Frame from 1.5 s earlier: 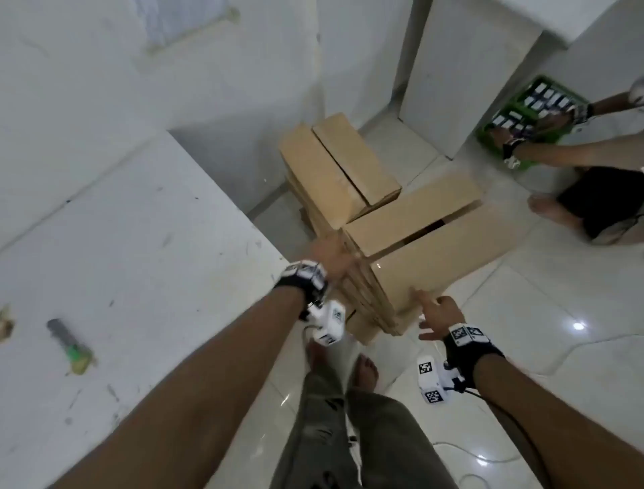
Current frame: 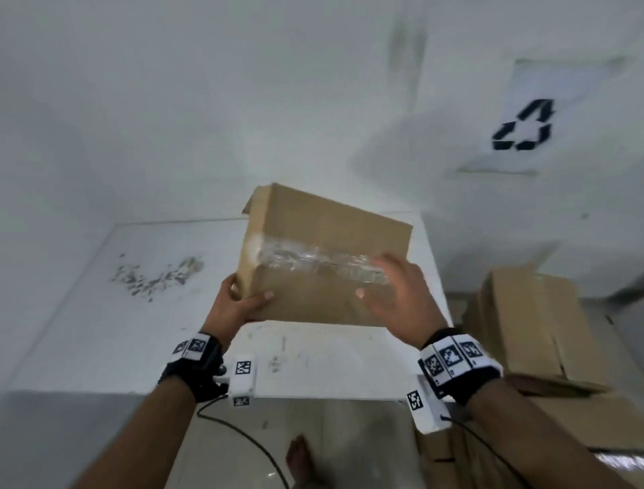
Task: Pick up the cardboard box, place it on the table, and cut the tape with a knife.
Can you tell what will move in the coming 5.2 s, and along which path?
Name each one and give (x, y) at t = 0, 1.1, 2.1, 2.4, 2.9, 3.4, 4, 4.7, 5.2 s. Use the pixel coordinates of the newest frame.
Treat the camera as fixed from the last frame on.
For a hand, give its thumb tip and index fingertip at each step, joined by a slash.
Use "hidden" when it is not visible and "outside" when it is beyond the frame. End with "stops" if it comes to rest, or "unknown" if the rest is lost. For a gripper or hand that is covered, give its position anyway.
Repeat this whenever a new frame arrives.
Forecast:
cardboard box with orange print: (324, 257) (185, 308) (238, 309) (238, 308) (243, 308) (248, 310) stops
green and grey utility knife: hidden (295, 281) (258, 297) (218, 305) (218, 311) (231, 312) (253, 303) (302, 291) (302, 291)
left hand: (272, 295)/(246, 275) (163, 336)/(138, 313) (217, 332)/(192, 306) (205, 326)/(189, 305) (207, 326)/(189, 304) (208, 328)/(194, 306) (221, 328)/(226, 313) (260, 312)/(253, 309) (264, 314)/(244, 305)
right hand: (360, 290)/(368, 260) (278, 285)/(288, 284) (244, 299)/(241, 292) (204, 302)/(202, 297) (207, 308)/(204, 304) (225, 304)/(222, 303) (254, 294)/(247, 296) (305, 282)/(297, 280) (271, 286)/(274, 291)

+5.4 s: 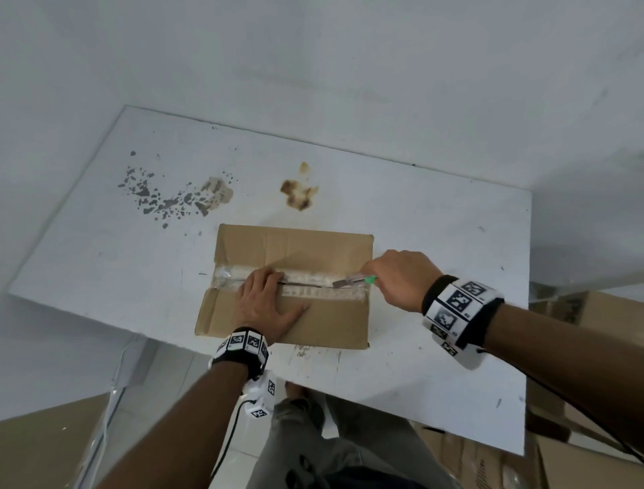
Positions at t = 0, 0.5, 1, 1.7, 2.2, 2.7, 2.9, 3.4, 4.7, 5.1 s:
cardboard box with orange print: (289, 285) (289, 285) (289, 285) (290, 283) (290, 280) (292, 282) (292, 282) (292, 283) (322, 310) (323, 313)
green and grey utility knife: (358, 280) (354, 279) (369, 278) (394, 314) (404, 287) (403, 288) (403, 290) (417, 285) (344, 267) (367, 235)
left hand: (305, 302)/(281, 278) (327, 301)/(311, 286) (335, 303)/(308, 288) (352, 283)/(330, 289) (354, 283)/(338, 252) (356, 283)/(339, 249) (357, 284)/(338, 249) (343, 291)/(342, 255) (320, 320)/(287, 250) (321, 323)/(290, 255)
right hand: (384, 276)/(366, 276) (370, 273)/(365, 278) (374, 273)/(366, 272) (398, 310)/(394, 311) (412, 294)/(410, 291) (411, 290)/(409, 287) (410, 292)/(408, 290) (425, 289)/(424, 289) (351, 263)/(351, 259) (379, 237)/(380, 228)

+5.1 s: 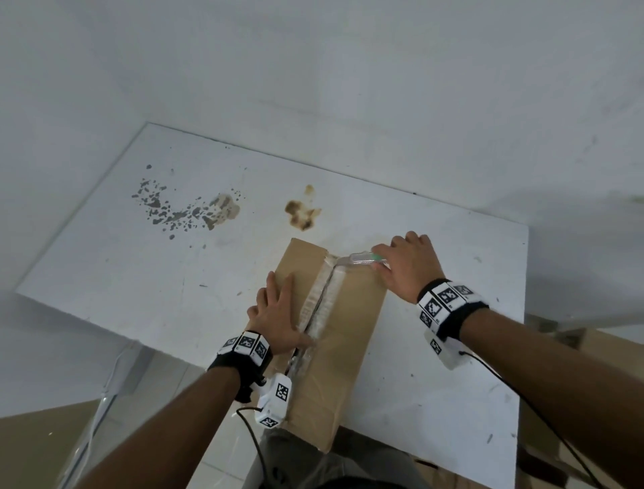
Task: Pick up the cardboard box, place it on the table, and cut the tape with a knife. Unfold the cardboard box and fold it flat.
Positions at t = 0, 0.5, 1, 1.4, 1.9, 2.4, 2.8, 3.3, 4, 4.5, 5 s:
cardboard box with orange print: (317, 333) (283, 301) (267, 305) (267, 302) (267, 304) (266, 305) (266, 305) (266, 299) (261, 288) (306, 241) (258, 240)
green and grey utility knife: (364, 259) (383, 298) (365, 311) (360, 310) (362, 304) (375, 308) (374, 309) (355, 297) (378, 310) (376, 317) (374, 324)
left hand: (314, 343)/(289, 273) (270, 306)/(307, 268) (312, 300)/(309, 266) (324, 294)/(321, 273) (322, 296)/(320, 273) (321, 289)/(319, 269) (342, 325)/(323, 303) (324, 319)/(312, 293) (284, 341)/(263, 323) (286, 211)/(274, 219) (278, 241)/(261, 231)
right hand: (375, 262)/(377, 253) (391, 301)/(397, 314) (364, 308)/(358, 320) (359, 313)/(356, 324) (372, 304)/(365, 313) (391, 309)/(391, 322) (383, 316)/(382, 316) (359, 299)/(363, 292) (373, 327)/(381, 298) (318, 266)/(324, 260) (272, 254)/(283, 222)

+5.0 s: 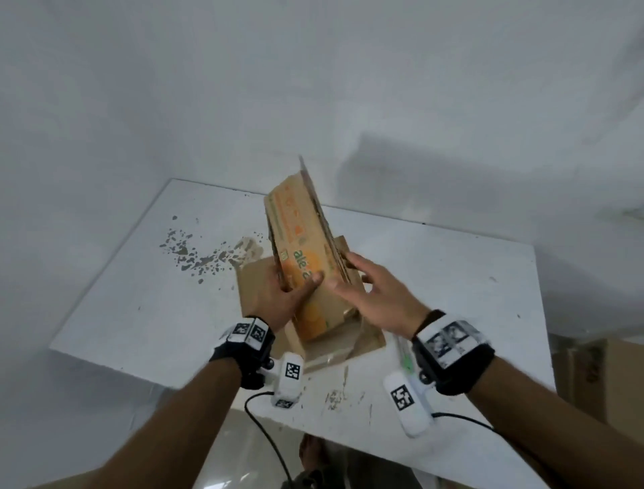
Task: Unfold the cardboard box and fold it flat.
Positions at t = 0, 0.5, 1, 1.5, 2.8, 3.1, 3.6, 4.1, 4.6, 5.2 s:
cardboard box with orange print: (307, 272) (270, 281) (257, 281) (282, 305) (283, 293) (282, 298) (246, 279) (149, 255) stops
left hand: (325, 272)/(300, 266) (301, 313)/(256, 281) (254, 295)/(223, 264) (270, 300)/(255, 290) (284, 362)/(271, 331) (274, 353)/(249, 328) (195, 328)/(182, 321) (137, 299)/(109, 279) (167, 319)/(153, 307) (197, 330)/(192, 318)
right hand: (329, 282)/(331, 254) (277, 348)/(289, 267) (272, 301)/(293, 290) (342, 318)/(345, 304) (297, 359)/(319, 336) (302, 350)/(328, 321) (284, 287)/(296, 283) (190, 251)/(229, 232) (151, 248)/(166, 220) (268, 315)/(277, 321)

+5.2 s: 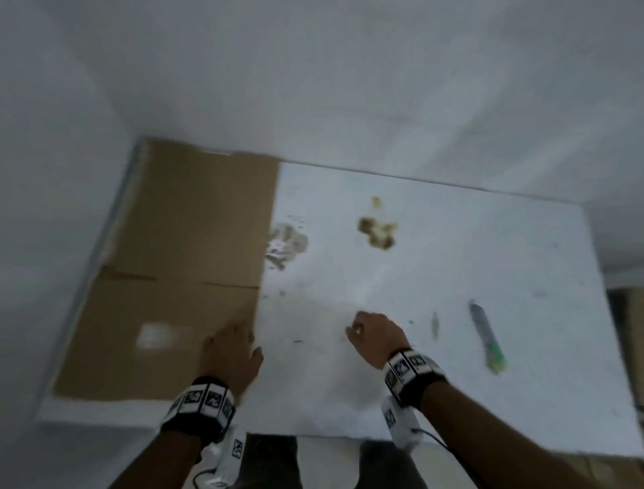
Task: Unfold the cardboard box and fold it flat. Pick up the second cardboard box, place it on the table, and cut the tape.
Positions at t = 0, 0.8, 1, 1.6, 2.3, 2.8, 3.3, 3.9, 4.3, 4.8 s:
taped brown cardboard box: (634, 338) outside outside outside (454, 240) (376, 259) (438, 294) (459, 333) (465, 334) (467, 334)
green and grey utility knife: (487, 337) (487, 337) (487, 337) (487, 337) (487, 337) (507, 322) (574, 311) (495, 330) (475, 356) (466, 358)
left hand: (258, 360)/(247, 347) outside outside outside (508, 317)/(453, 308) (392, 309)/(321, 279) (463, 352)/(402, 281) (481, 398)/(411, 334) (474, 387)/(412, 342) (467, 379)/(407, 342)
right hand: (348, 328)/(356, 332) outside outside outside (581, 330)/(575, 314) (509, 343)/(510, 335) (593, 319)/(578, 329) (518, 338)/(514, 346) (494, 358)/(472, 348) (482, 356)/(454, 348)

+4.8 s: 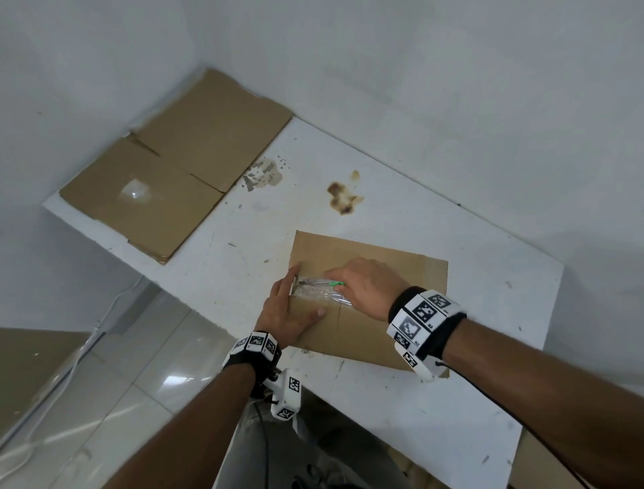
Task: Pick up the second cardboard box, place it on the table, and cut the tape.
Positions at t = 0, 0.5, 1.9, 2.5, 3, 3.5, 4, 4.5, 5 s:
taped brown cardboard box: (367, 302) (367, 301) (361, 296) (344, 293) (332, 287) (333, 291) (333, 289) (333, 288) (328, 287)
green and grey utility knife: (327, 283) (364, 291) (443, 303) (432, 306) (434, 315) (429, 335) (430, 340) (420, 364) (429, 329)
left hand: (327, 310)/(298, 263) (324, 308)/(299, 263) (396, 338)/(370, 301) (374, 336)/(351, 300) (378, 321)/(352, 294) (380, 306)/(362, 310) (374, 306)/(359, 309) (377, 301)/(362, 304) (370, 306)/(377, 271)
right hand: (335, 281)/(322, 270) (373, 290)/(357, 280) (457, 305)/(444, 296) (456, 300)/(435, 292) (447, 323)/(433, 310) (433, 339)/(425, 326) (436, 344)/(427, 333) (424, 364)/(415, 353) (438, 338)/(434, 325)

